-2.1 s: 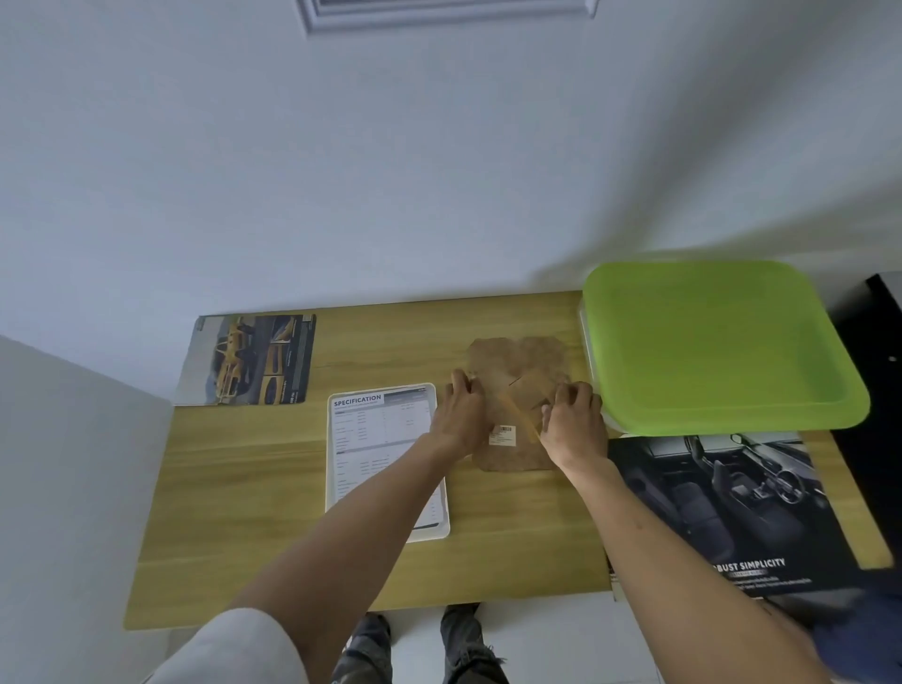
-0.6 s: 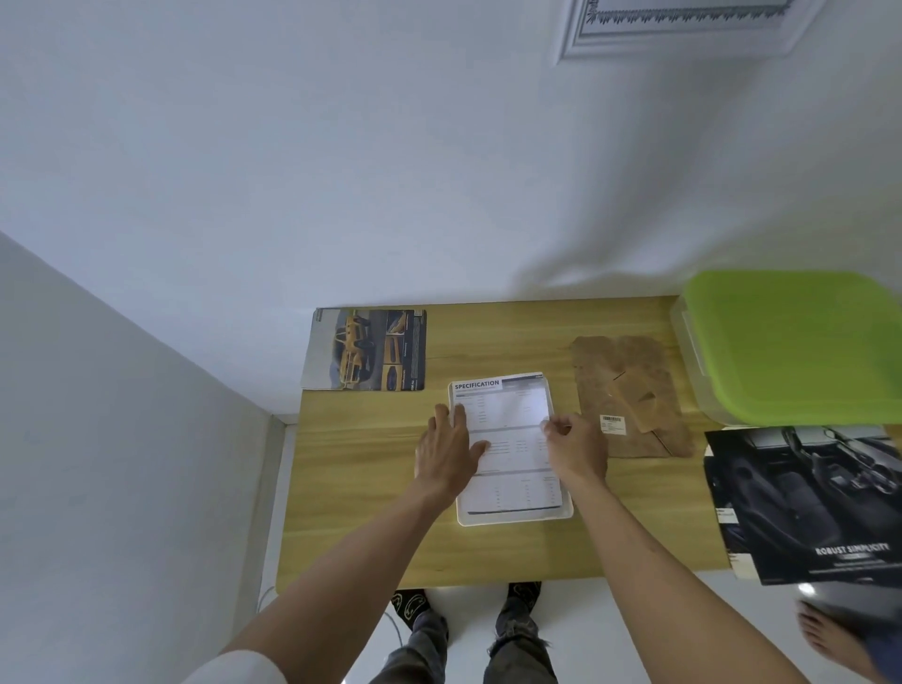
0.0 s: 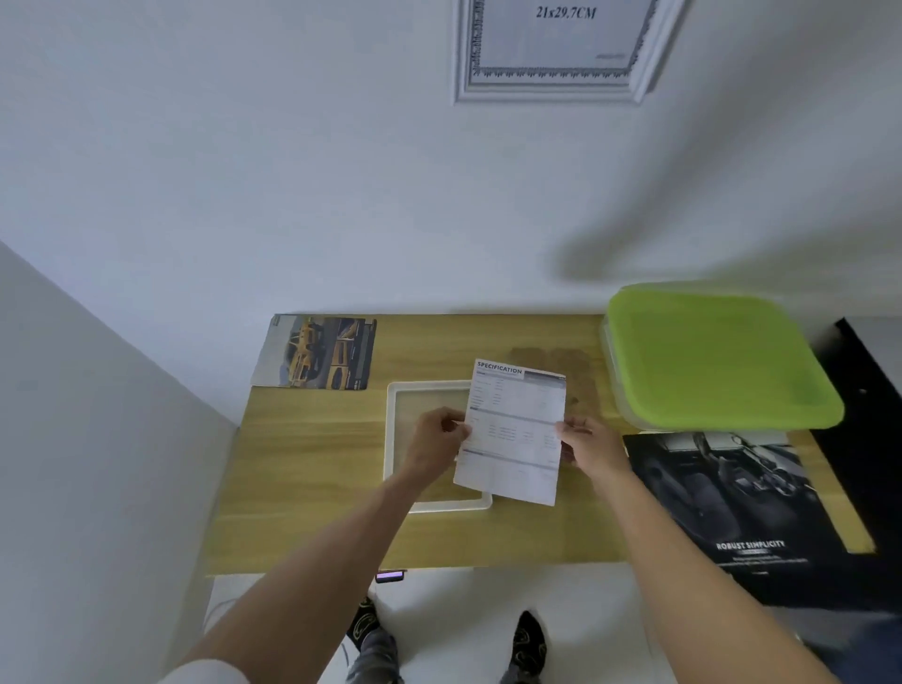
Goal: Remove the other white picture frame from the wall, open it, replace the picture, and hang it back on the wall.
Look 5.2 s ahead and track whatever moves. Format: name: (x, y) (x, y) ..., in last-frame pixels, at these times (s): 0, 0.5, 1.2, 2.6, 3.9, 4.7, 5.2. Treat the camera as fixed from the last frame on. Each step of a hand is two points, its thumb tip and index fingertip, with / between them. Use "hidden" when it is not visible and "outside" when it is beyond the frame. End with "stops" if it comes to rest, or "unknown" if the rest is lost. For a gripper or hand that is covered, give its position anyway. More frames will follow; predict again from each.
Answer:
white specification sheet: (512, 432) (646, 514) (659, 501) (684, 500) stops
yellow truck picture: (317, 353) (317, 353) (317, 353) (318, 350) (392, 338) (440, 444) (434, 446)
left hand: (464, 429)/(472, 424) (614, 531)/(612, 524) (656, 532)/(641, 497) (301, 384)/(292, 355) (346, 340)/(305, 321) (396, 446)/(402, 421) (399, 450)/(392, 416)
right hand: (558, 429)/(558, 429) (703, 505)/(697, 503) (705, 507)/(706, 482) (336, 382)/(344, 349) (438, 321)/(429, 304) (480, 442)/(477, 417) (470, 452)/(476, 412)

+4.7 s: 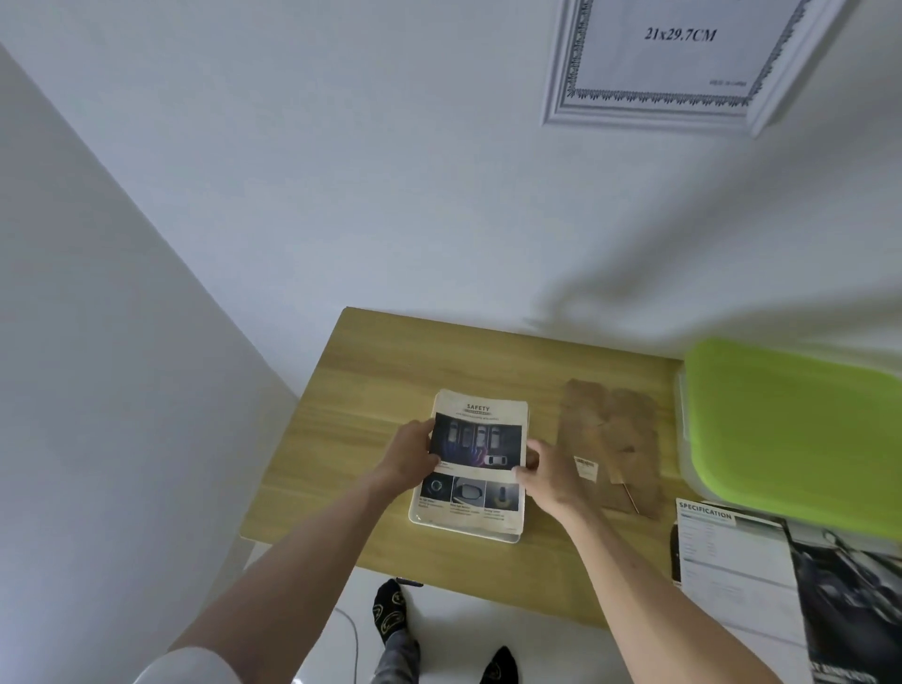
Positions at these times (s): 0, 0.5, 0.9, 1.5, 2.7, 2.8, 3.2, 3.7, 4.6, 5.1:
brown backing board: (609, 447) (609, 447) (609, 447) (606, 443) (498, 429) (484, 438) (478, 458) (474, 470) stops
yellow truck picture: (474, 463) (466, 462) (467, 460) (460, 510) (460, 510) (460, 510) hidden hidden hidden hidden
left hand: (430, 455)/(440, 431) (433, 459)/(433, 423) (431, 452)/(433, 420) (552, 440)/(550, 415) (457, 437)/(462, 418) (442, 447)/(444, 430) (426, 478)/(432, 431) (422, 474)/(419, 462) (425, 498)/(455, 408) (438, 496)/(437, 428)
right hand: (515, 469)/(518, 443) (504, 478)/(518, 437) (504, 475)/(518, 435) (609, 464)/(637, 447) (526, 463)/(551, 426) (510, 475)/(536, 437) (496, 498)/(526, 456) (499, 499)/(521, 475) (496, 501)/(497, 418) (493, 500)/(523, 442)

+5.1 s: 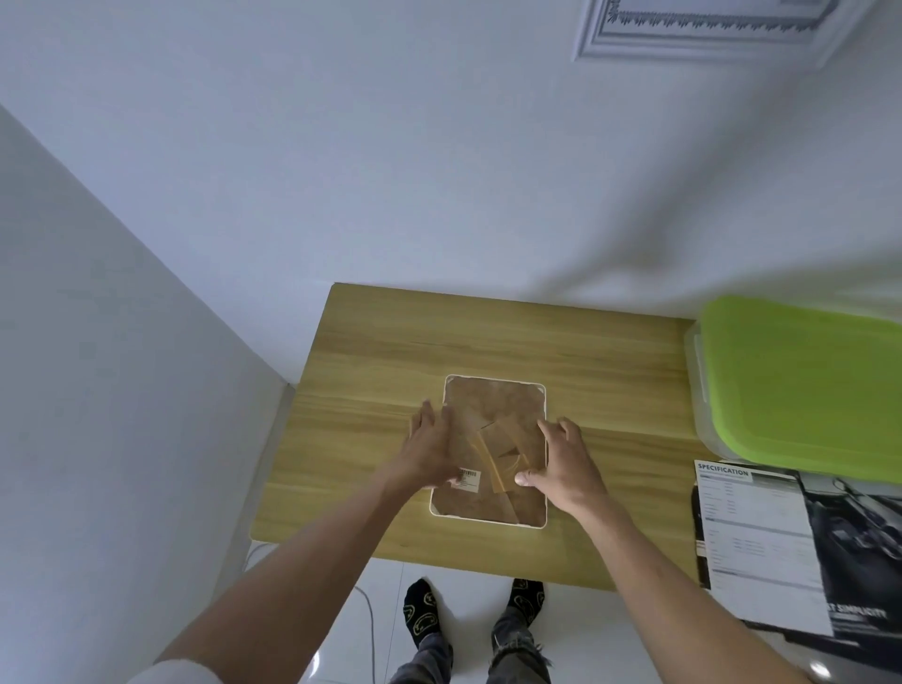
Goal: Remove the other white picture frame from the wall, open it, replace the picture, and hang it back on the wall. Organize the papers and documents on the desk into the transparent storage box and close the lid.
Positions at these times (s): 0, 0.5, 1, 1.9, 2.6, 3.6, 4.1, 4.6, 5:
white picture frame: (490, 451) (517, 428) (592, 293) outside outside outside outside stops
brown backing board: (490, 451) (516, 429) (596, 313) hidden hidden hidden hidden hidden hidden
left hand: (460, 478)/(451, 408) (474, 445)/(479, 415) (571, 339)/(585, 304) outside unknown
right hand: (517, 478)/(542, 416) (545, 430)/(561, 410) (627, 249)/(615, 258) outside unknown

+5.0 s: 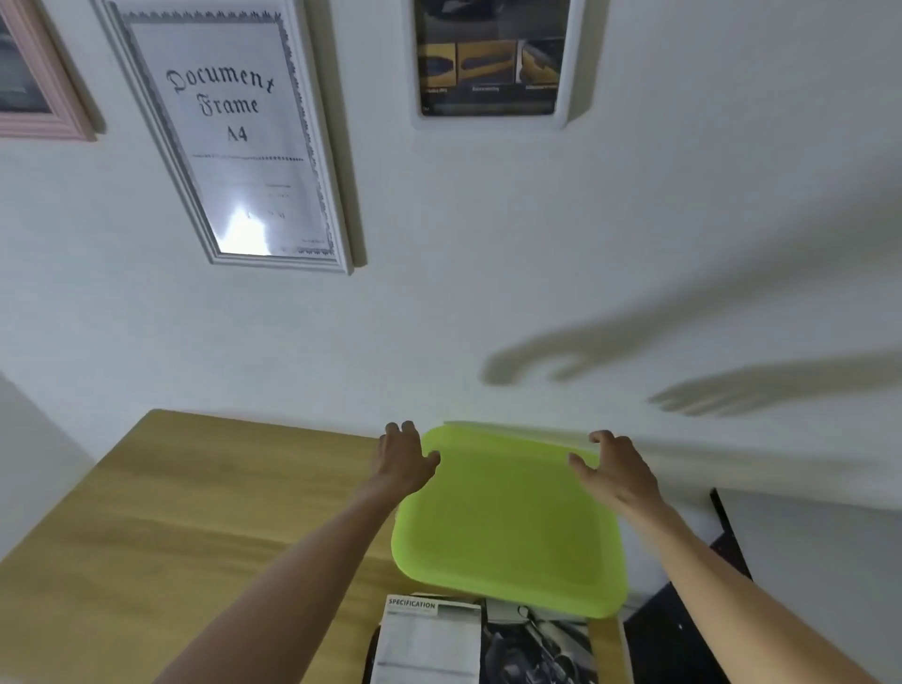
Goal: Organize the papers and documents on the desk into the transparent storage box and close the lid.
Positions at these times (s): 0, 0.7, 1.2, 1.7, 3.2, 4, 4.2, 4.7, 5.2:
white specification sheet: (428, 649) (428, 649) (428, 649) (428, 649) (428, 649) (428, 649) outside outside outside
green plastic lid: (509, 516) (511, 521) (504, 513) (387, 496) (291, 510) stops
black car brochure stack: (500, 650) (500, 650) (500, 650) (500, 650) (500, 650) (500, 650) outside outside outside
left hand: (438, 451)/(411, 436) (442, 528)/(411, 522) (432, 526)/(400, 512) (309, 515)/(283, 496) (259, 521)/(238, 496) outside/(359, 665) outside/(353, 669) outside outside
right hand: (568, 455)/(592, 440) (580, 542)/(614, 540) (572, 533)/(610, 520) (453, 523)/(489, 504) (351, 536)/(364, 505) outside/(588, 672) outside/(593, 678) outside/(605, 682) outside

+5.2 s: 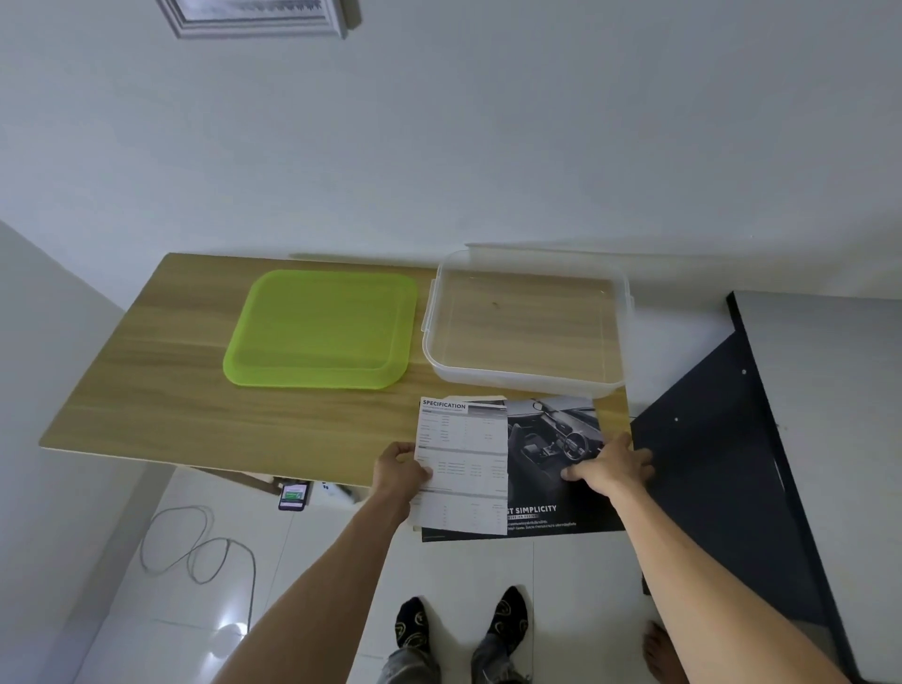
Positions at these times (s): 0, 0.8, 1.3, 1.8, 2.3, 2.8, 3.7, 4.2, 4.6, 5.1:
white specification sheet: (462, 464) (412, 439) (433, 358) (486, 302) (493, 330) (482, 336) (478, 324) (478, 324) (478, 324) hidden
green plastic lid: (324, 329) (324, 329) (324, 329) (324, 329) (324, 329) (324, 329) (324, 329) (329, 332) (308, 319) (418, 296)
black car brochure stack: (517, 468) (481, 447) (502, 365) (532, 317) (532, 343) (526, 352) (552, 354) stops
left hand: (426, 477)/(422, 457) (373, 451)/(372, 425) (397, 367)/(395, 332) (447, 304)/(454, 280) (467, 333)/(465, 290) (493, 347)/(476, 312) (330, 308)/(304, 288) (289, 339)/(241, 313) (257, 330)/(215, 314) (351, 292)/(327, 281)
right hand: (562, 475)/(614, 447) (539, 466)/(559, 438) (574, 389)/(594, 345) (594, 321)/(611, 294) (580, 318)/(580, 310) (543, 353)/(545, 316) (372, 293)/(391, 264) (370, 334)/(408, 301) (342, 319)/(391, 295) (456, 300)/(508, 275)

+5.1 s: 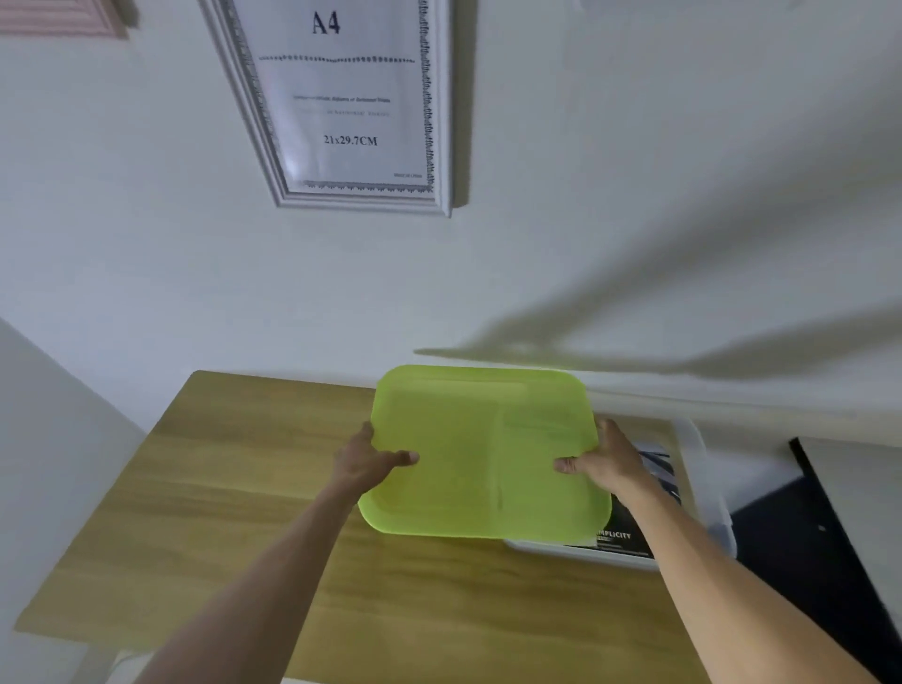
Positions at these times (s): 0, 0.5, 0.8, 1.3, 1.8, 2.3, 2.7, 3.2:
green plastic lid: (485, 451) (605, 477) (609, 475) (605, 480) (601, 481) (603, 474) (603, 479) (597, 468)
left hand: (421, 455)/(383, 429) (551, 472)/(504, 453) (559, 468)/(513, 454) (554, 473)/(504, 458) (541, 474)/(501, 467) (529, 459)/(489, 434) (525, 466)/(500, 430) (550, 463)/(517, 425)
right hand: (540, 471)/(582, 430) (684, 496)/(704, 465) (680, 485)/(699, 466) (676, 500)/(698, 489) (674, 499)/(709, 479) (690, 492)/(711, 460) (683, 490)/(706, 461) (639, 467)/(666, 437)

